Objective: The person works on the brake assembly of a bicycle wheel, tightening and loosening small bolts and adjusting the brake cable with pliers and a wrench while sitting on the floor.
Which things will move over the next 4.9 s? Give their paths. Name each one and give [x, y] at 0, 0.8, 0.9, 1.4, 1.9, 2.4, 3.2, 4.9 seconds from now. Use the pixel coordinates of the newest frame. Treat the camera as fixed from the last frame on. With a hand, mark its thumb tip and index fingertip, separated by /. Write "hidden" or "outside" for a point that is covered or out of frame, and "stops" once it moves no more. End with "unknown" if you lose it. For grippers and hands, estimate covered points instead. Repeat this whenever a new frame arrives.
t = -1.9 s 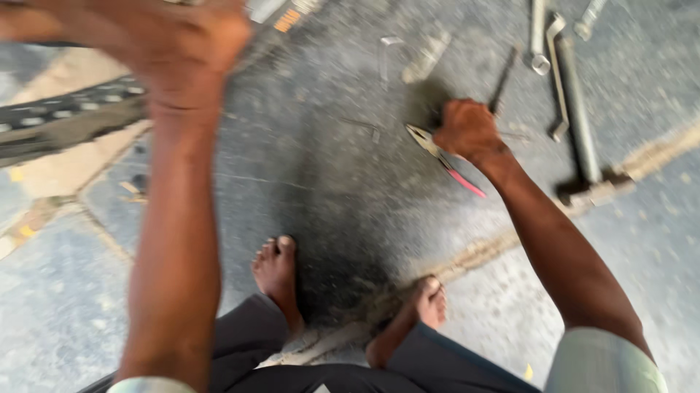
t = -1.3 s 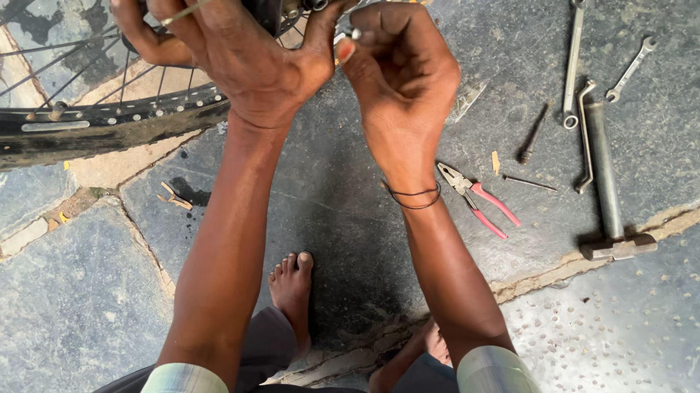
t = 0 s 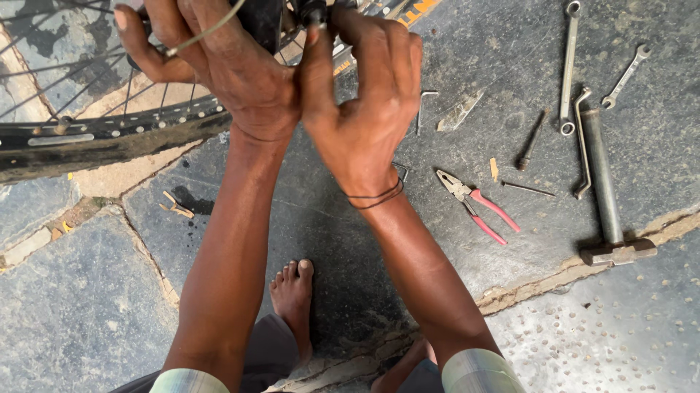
left hand: [293, 7]/[201, 2] outside outside outside [301, 4]/outside [294, 2]/outside [302, 6]/outside [296, 17]/[261, 5]
right hand: [324, 31]/[334, 23] [312, 30]/[326, 16] [312, 31]/[325, 14] [315, 31]/[324, 16] [315, 36]/[327, 20] [315, 34]/[326, 20] [316, 32]/[327, 23] [397, 148]/[402, 148]

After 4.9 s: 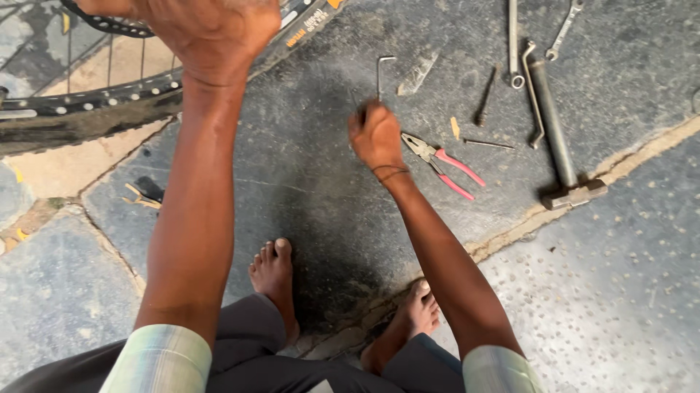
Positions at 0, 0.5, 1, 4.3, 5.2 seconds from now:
dark Allen key: hidden [283, 12] [279, 3] hidden outside
right hand: [354, 114]/[360, 114] [297, 28]/[295, 15] [297, 40]/[300, 10] [315, 18]/[291, 40] outside

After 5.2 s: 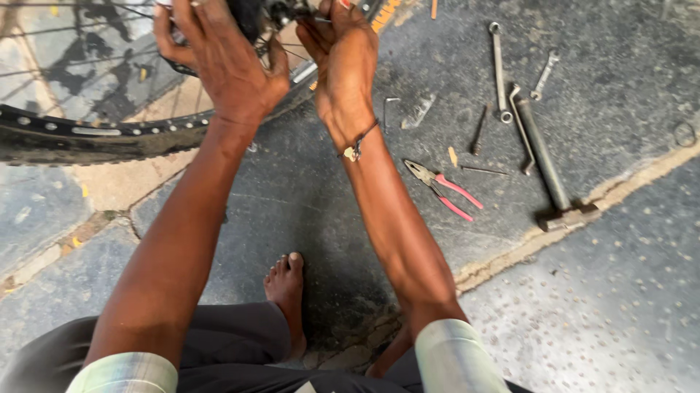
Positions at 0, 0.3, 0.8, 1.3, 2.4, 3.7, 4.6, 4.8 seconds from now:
dark Allen key: [317, 19] [320, 33] hidden hidden hidden [291, 52] [329, 58] [323, 56]
left hand: [266, 36]/outside [270, 52]/outside [247, 78]/[220, 4] [288, 63]/[295, 72] [221, 46]/[247, 60] [257, 57]/[290, 62] [217, 49]/[256, 42] [190, 60]/[244, 39]
right hand: [343, 6]/[324, 12] [342, 10]/[327, 18] [355, 72]/[346, 81] [366, 87]/[370, 90] [390, 165]/[399, 162] [288, 44]/[298, 40] [300, 27]/[309, 50] [296, 17]/[306, 44]

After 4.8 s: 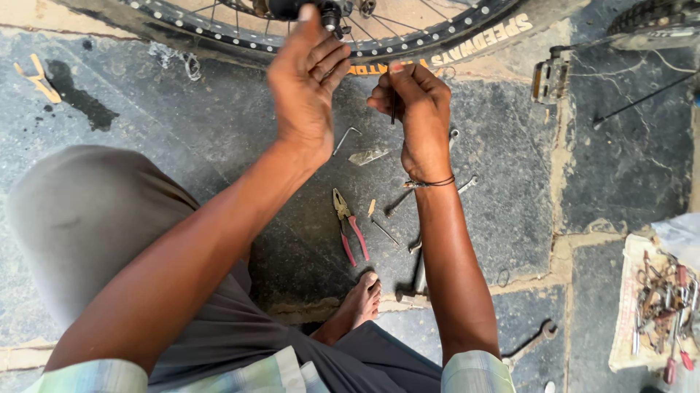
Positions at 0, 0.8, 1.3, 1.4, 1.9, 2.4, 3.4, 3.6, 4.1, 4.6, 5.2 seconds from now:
pink-handled pliers: [346, 221] [346, 221] [346, 221] [346, 221] [346, 221] [346, 221] [346, 221] [348, 238] [346, 228] [343, 136] [373, 142]
dark Allen key: [393, 107] [338, 59] [339, 55] [339, 56] [343, 56] [347, 56] [414, 153] [421, 165] [446, 171] [473, 178] [452, 177]
left hand: [301, 28]/[330, 25] outside/[344, 33] outside/[339, 18] outside/[337, 17] outside/[346, 15] outside/[343, 7] [302, 79]/[337, 104] [357, 190]/[346, 204] [356, 230]/[351, 241] [337, 185]/[343, 163] [370, 195]/[384, 143]
right hand: [398, 64]/[384, 85] [340, 74]/[346, 58] [338, 71]/[341, 53] [343, 69]/[346, 54] [366, 80]/[350, 56] [334, 65]/[349, 69] [403, 171]/[410, 180] [415, 169]/[414, 178] [432, 185]/[426, 190] [481, 163]/[469, 171] [457, 156]/[446, 164]

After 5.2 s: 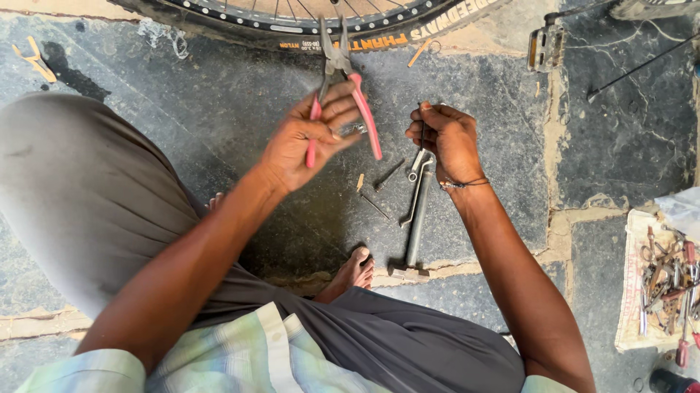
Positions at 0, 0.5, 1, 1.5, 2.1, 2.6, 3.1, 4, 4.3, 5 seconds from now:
pink-handled pliers: [340, 83] [324, 50] [298, 16] outside outside outside outside outside outside outside
dark Allen key: [421, 127] [420, 107] hidden hidden outside outside outside outside outside outside
left hand: [338, 138]/[352, 85] [317, 101]/[341, 57] [303, 61]/[341, 46] [316, 32]/[337, 31] [338, 48]/[366, 26] [328, 46]/[352, 26] [327, 51]/[351, 28] [326, 46]/[352, 25] [321, 46]/[347, 23] [314, 42]/[335, 16]
right hand: [426, 105]/[416, 115] [423, 89]/[415, 102] outside/[378, 6] outside outside outside outside outside outside outside

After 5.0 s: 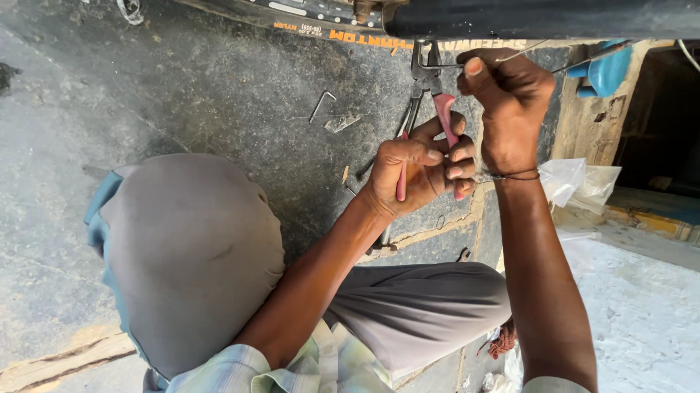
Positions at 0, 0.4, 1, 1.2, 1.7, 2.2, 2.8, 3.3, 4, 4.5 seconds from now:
dark Allen key: [443, 67] [443, 77] [437, 82] [436, 77] [443, 69] [439, 60] [437, 65] [443, 64] [459, 64] [453, 71]
right hand: [473, 60]/[467, 70] [466, 79]/[466, 74] [480, 96]/[463, 80] [465, 109]/[455, 81] [463, 100]/[461, 72] [460, 84]/[458, 52] [469, 90]/[456, 53] [476, 82]/[465, 52] [514, 74]/[491, 51] [494, 90]/[477, 69]

